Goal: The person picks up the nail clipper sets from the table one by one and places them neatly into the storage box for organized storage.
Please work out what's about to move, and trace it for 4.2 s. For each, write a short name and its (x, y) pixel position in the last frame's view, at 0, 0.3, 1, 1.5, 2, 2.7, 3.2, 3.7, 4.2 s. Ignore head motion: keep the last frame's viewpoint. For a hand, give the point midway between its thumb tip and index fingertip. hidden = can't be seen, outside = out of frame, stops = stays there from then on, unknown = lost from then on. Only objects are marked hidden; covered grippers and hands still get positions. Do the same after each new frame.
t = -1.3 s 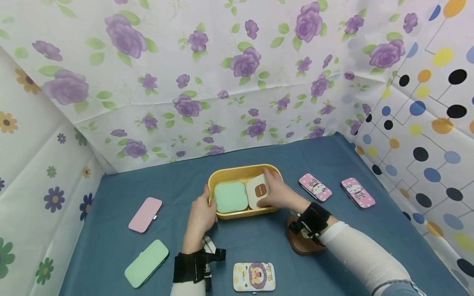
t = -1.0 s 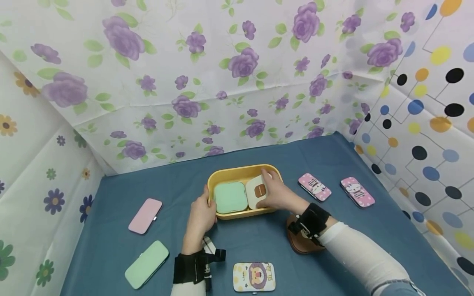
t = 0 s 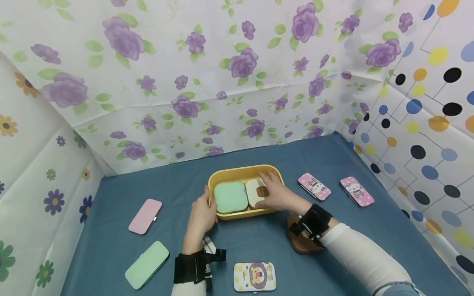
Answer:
right hand: (253, 186) (258, 183) (272, 191) (286, 199) (299, 205) (301, 221) (300, 224) stops

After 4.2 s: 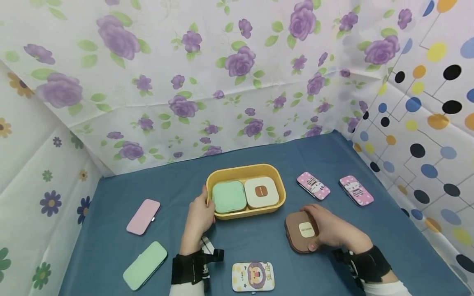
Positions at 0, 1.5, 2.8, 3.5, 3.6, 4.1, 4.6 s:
brown square case with cream label: (305, 231) (303, 227) (302, 226) (302, 222) (302, 220) (301, 220) (293, 218)
right hand: (298, 226) (300, 214) (299, 213) (300, 209) (300, 208) (299, 207) (291, 204)

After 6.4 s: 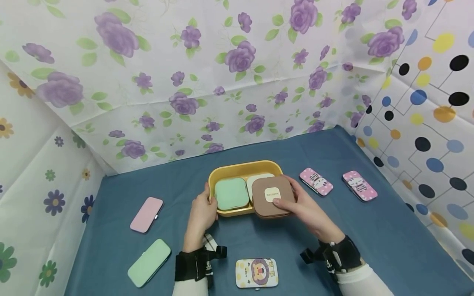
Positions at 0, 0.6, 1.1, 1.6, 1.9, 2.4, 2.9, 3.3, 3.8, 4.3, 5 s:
brown square case with cream label: (273, 197) (259, 189) (239, 183) (235, 182) (235, 184) (233, 188) (231, 189) stops
right hand: (274, 186) (260, 179) (242, 172) (237, 173) (237, 174) (235, 177) (233, 183) (230, 186) (231, 186) (231, 181) (237, 175)

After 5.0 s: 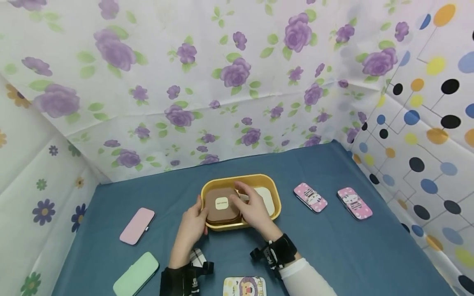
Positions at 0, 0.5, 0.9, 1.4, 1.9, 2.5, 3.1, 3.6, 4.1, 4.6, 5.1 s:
pink cartoon nail clipper case: (310, 197) (310, 197) (309, 194) (308, 195) (307, 196) (307, 196) (307, 196) (309, 197) (290, 185) (269, 187) (257, 193)
right hand: (230, 187) (275, 187) (305, 190) (303, 195) (302, 196) (302, 197) (302, 196) (304, 196) (284, 186) (264, 187) (252, 192)

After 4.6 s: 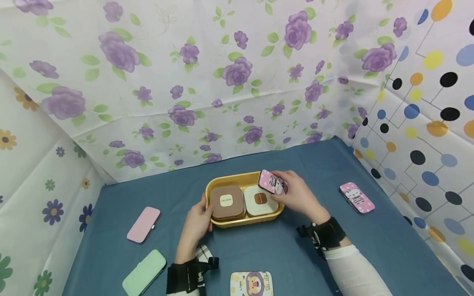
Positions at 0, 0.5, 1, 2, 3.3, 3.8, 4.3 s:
pink cartoon nail clipper case: (273, 183) (261, 189) (258, 190) (256, 186) stops
right hand: (267, 184) (255, 189) (253, 188) (252, 185) (251, 188) (254, 185) (263, 182)

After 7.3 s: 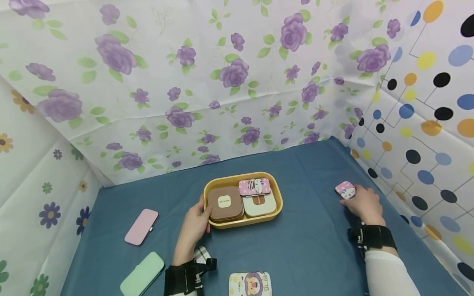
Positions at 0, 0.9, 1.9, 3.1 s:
pink cartoon nail clipper case: (349, 192) (349, 194) (315, 187) (273, 189)
right hand: (343, 193) (343, 195) (307, 184) (268, 188)

